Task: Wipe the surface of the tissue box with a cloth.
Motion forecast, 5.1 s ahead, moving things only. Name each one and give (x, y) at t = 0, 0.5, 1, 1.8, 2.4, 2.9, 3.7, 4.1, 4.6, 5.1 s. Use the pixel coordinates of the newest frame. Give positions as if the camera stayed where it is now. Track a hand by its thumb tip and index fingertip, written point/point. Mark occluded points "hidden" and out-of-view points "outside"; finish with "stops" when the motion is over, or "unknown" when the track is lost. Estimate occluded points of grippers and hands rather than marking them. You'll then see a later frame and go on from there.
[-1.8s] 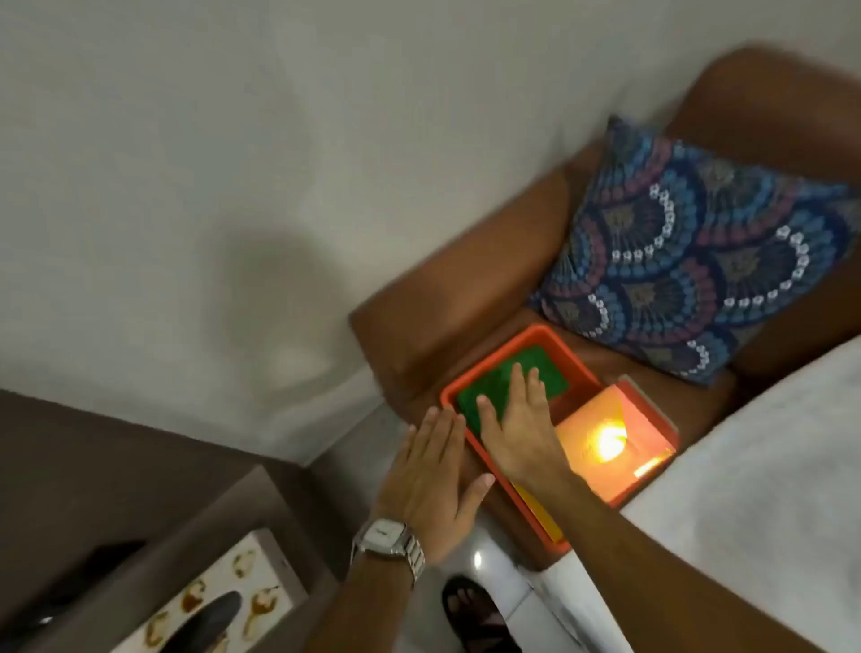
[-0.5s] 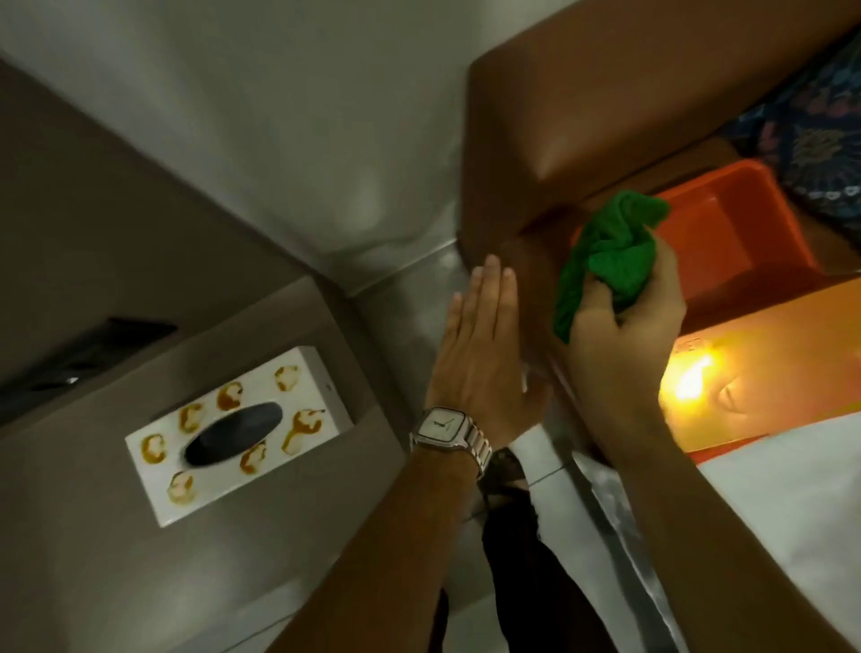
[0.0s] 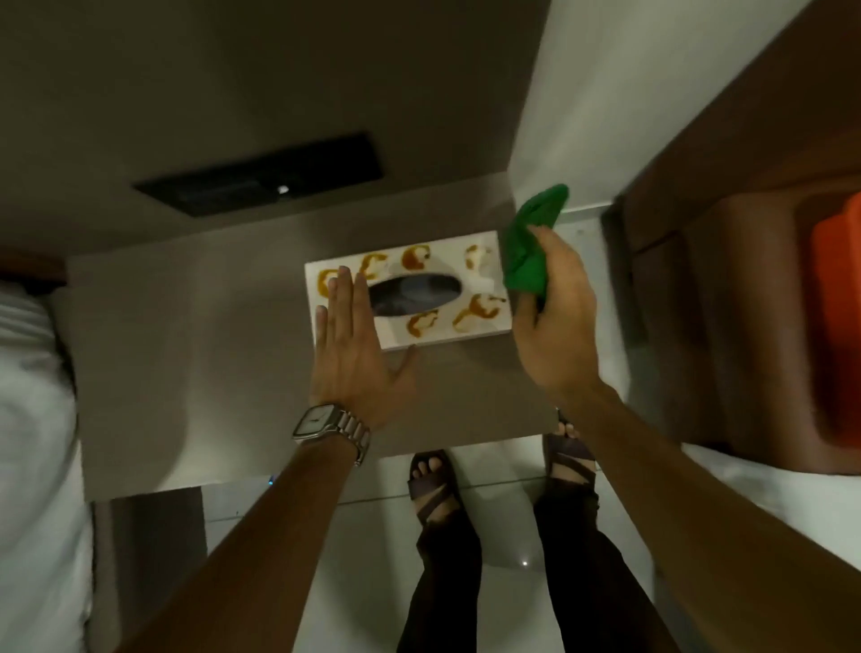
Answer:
green cloth: (533, 242) (471, 273) (421, 288) (438, 286) (476, 289) (433, 298) (459, 286) (481, 289) (475, 293) (413, 304)
white tissue box lid with oval slot: (409, 294) (408, 295) (417, 296) (443, 297) (424, 316) stops
left hand: (418, 345)/(356, 276) (356, 320)/(291, 277) (388, 340)/(303, 281) (370, 356)/(330, 253) (360, 372)/(320, 275) (361, 376)/(321, 276) (361, 381)/(323, 278) (358, 377)/(321, 277) (358, 377)/(319, 277) (358, 377)/(314, 272)
right hand: (520, 290)/(531, 237) (435, 267)/(467, 227) (386, 295)/(393, 247) (417, 293)/(427, 243) (452, 296)/(462, 247) (416, 309)/(426, 258) (402, 256)/(435, 222) (455, 274)/(483, 232) (450, 299)/(468, 252) (376, 281)/(406, 240)

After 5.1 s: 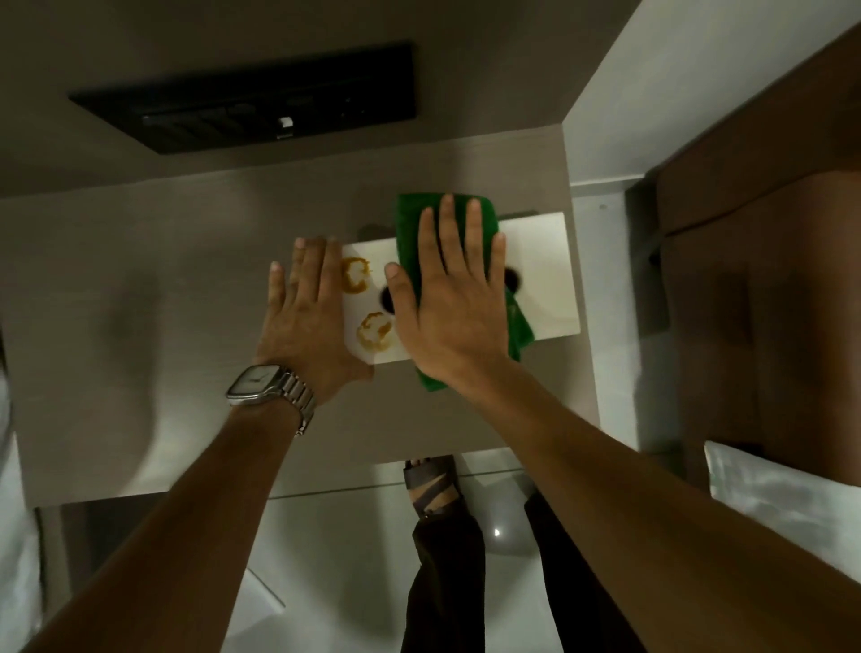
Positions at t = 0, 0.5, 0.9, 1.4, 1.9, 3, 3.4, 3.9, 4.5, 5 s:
green cloth: (455, 283) (453, 282) (392, 292) (375, 283) (360, 283) (399, 276) (381, 296) (372, 294) (363, 292) (467, 279)
left hand: (375, 366)/(326, 235) (516, 259)/(491, 201) (440, 279)/(397, 220) (415, 244)/(374, 205) (394, 250)/(349, 212) (453, 239)/(415, 212) (415, 300)/(377, 250) (404, 296)/(367, 243) (385, 291)/(338, 246) (472, 258)/(438, 209)
right hand: (413, 250)/(448, 200) (535, 220)/(545, 176) (529, 224)/(545, 175) (527, 224)/(542, 177) (527, 224)/(545, 175) (525, 224)/(539, 178) (529, 224)/(542, 177) (524, 222)/(542, 172) (524, 222)/(539, 175) (520, 215)/(536, 163)

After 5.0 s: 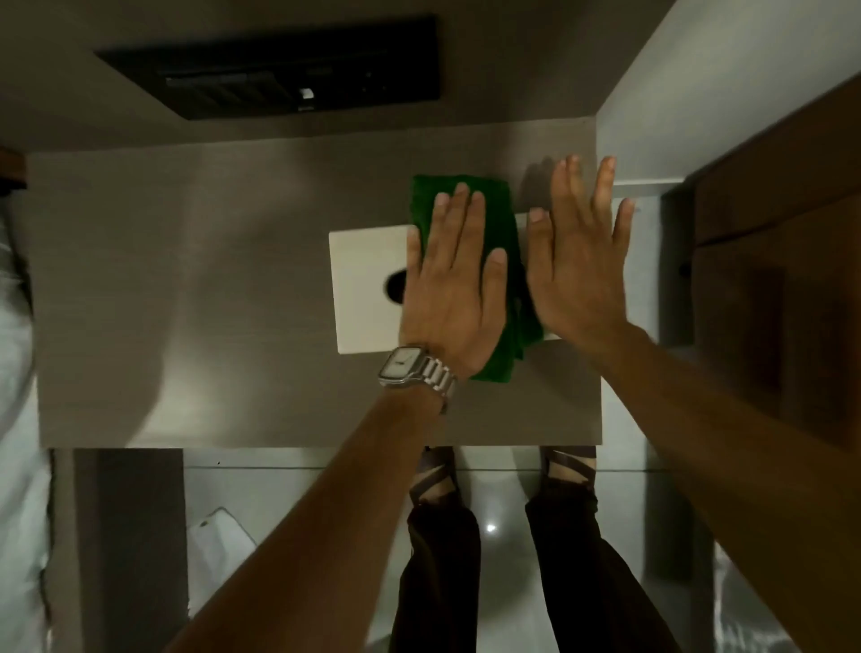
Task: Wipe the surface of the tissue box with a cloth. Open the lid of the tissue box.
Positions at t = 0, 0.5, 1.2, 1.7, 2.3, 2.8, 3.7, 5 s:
green cloth: (474, 269) (510, 274) (554, 267) outside outside outside hidden hidden
white tissue box lid with oval slot: (455, 283) (457, 280) (455, 282) (435, 285) (435, 285) (435, 285) (460, 280) (468, 386)
left hand: (480, 248)/(452, 194) (378, 259)/(348, 218) (370, 254)/(347, 219) (609, 270)/(564, 196) outside outside (410, 286)/(362, 293) (415, 392)/(372, 393)
right hand: (535, 206)/(559, 154) (462, 255)/(484, 196) (518, 216)/(539, 177) outside outside outside (510, 268)/(583, 271) (521, 390)/(585, 383)

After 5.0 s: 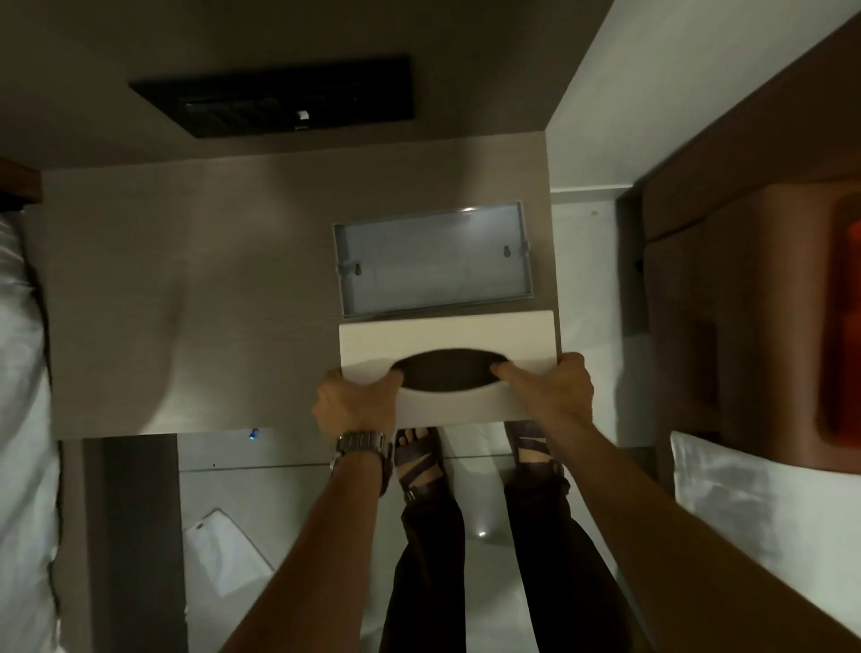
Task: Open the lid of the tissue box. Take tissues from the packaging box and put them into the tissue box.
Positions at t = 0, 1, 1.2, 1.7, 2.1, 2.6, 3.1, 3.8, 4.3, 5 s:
white tissue box lid with oval slot: (449, 369) (441, 339) stops
left hand: (402, 367)/(364, 372) (585, 277)/(541, 234) (824, 272)/(787, 224) outside outside outside outside outside outside outside
right hand: (493, 361)/(548, 356) (679, 274)/(697, 273) outside outside outside outside outside outside outside outside

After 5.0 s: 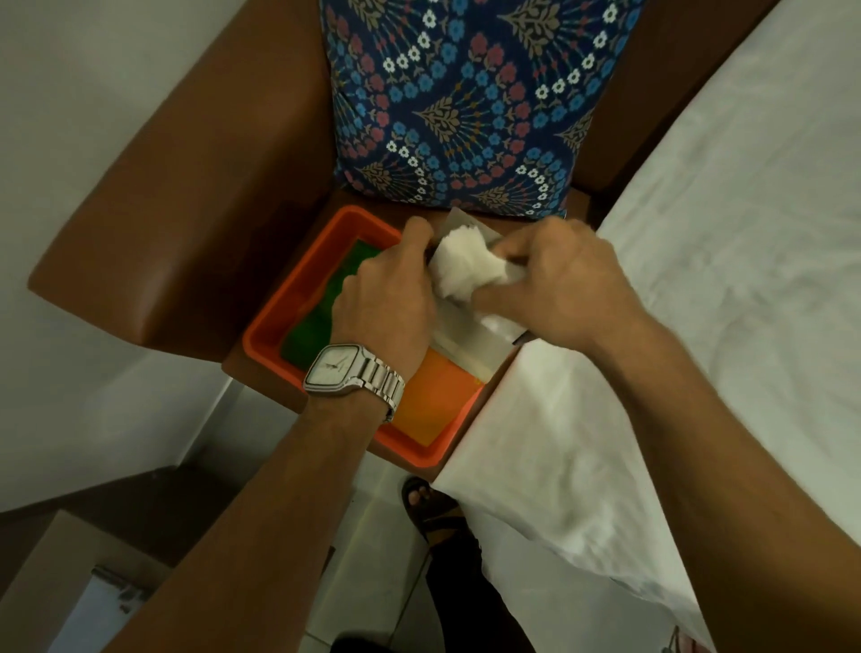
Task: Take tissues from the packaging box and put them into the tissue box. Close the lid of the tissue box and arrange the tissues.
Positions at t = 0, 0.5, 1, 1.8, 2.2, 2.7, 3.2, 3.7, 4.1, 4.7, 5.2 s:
orange tissue packaging box: (455, 347) (459, 348) (335, 453) hidden hidden hidden hidden hidden hidden hidden hidden
stack of white tissues: (471, 265) (358, 314) (228, 369) outside outside outside outside stops
left hand: (424, 253)/(426, 236) (443, 237)/(436, 238) (100, 481)/(149, 431) outside outside outside outside outside outside outside outside

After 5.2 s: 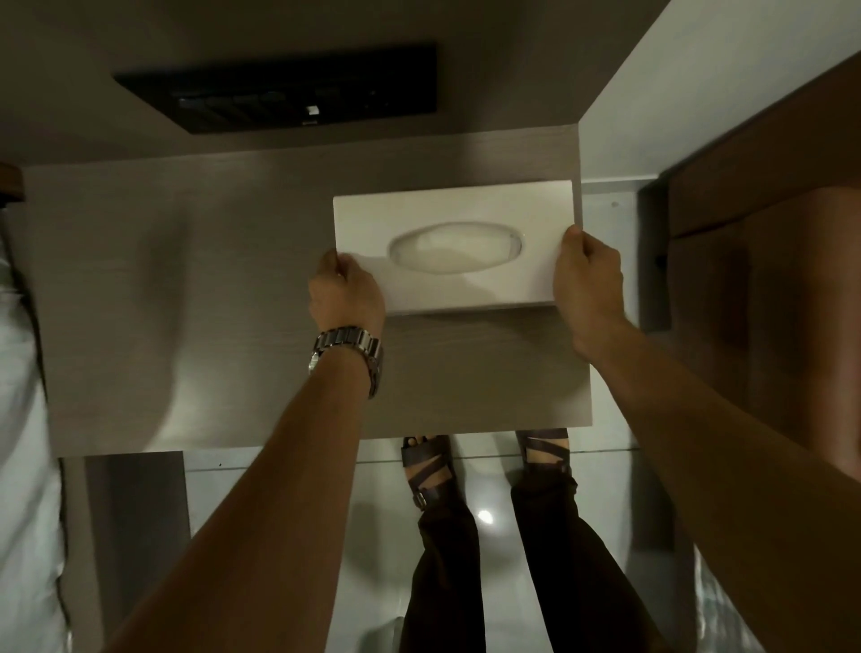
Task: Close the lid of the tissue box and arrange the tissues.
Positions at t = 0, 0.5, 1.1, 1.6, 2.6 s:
stack of white tissues: (456, 248) (456, 248) (456, 248) (436, 251) (434, 253)
left hand: (336, 260)/(356, 256) (339, 262)/(364, 265) (441, 322)/(379, 184) (433, 322)/(374, 191) (435, 323)/(373, 188)
right hand: (573, 231)/(552, 245) (569, 230)/(551, 254) (455, 251)/(457, 231) (452, 242)/(445, 237) (440, 240)/(452, 209)

